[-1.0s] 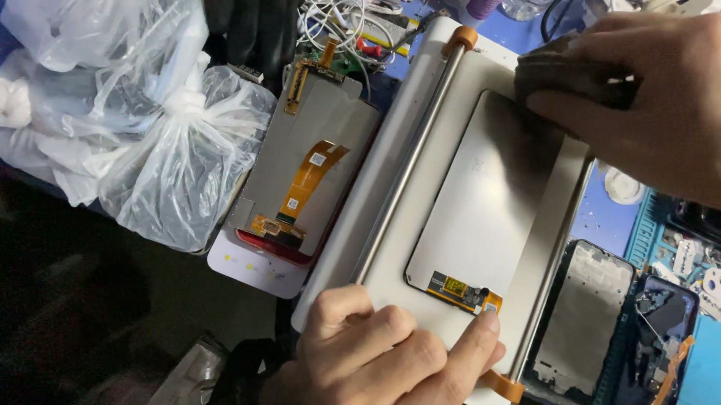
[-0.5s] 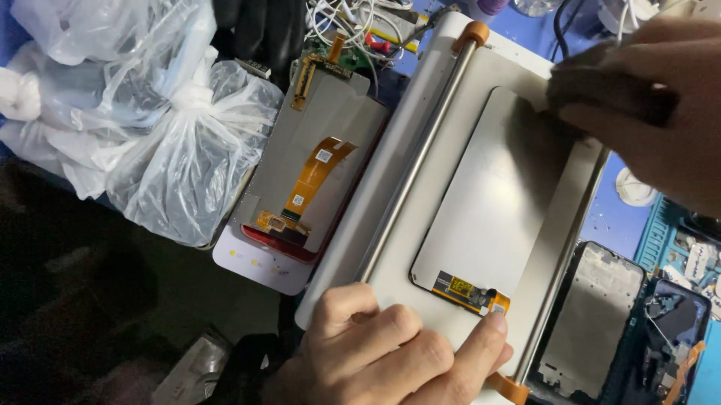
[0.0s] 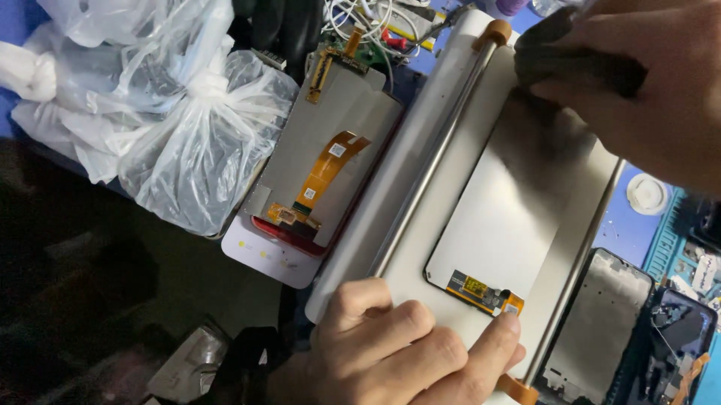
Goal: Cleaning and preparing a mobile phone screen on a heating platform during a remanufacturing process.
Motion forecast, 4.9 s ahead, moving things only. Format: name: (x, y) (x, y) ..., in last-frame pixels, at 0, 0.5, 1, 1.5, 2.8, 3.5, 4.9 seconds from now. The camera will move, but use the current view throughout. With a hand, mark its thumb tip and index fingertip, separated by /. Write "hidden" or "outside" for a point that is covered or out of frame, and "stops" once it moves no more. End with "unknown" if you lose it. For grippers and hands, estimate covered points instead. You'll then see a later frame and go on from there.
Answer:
dark cleaning cloth: (567, 62) (500, 85) (453, 152) (476, 115) (479, 89) (573, 68) (603, 98)
left hand: (516, 323)/(516, 315) (497, 313)/(509, 311) (486, 312)/(508, 305) (494, 304)/(505, 299) (505, 318)/(505, 307) (509, 324)/(512, 314) (512, 330)/(513, 319)
right hand: (559, 86)/(555, 61) (514, 94)/(506, 102) (485, 161)/(473, 169) (482, 142)/(478, 151) (515, 102)/(488, 109) (559, 97)/(560, 63) (582, 120)/(581, 89)

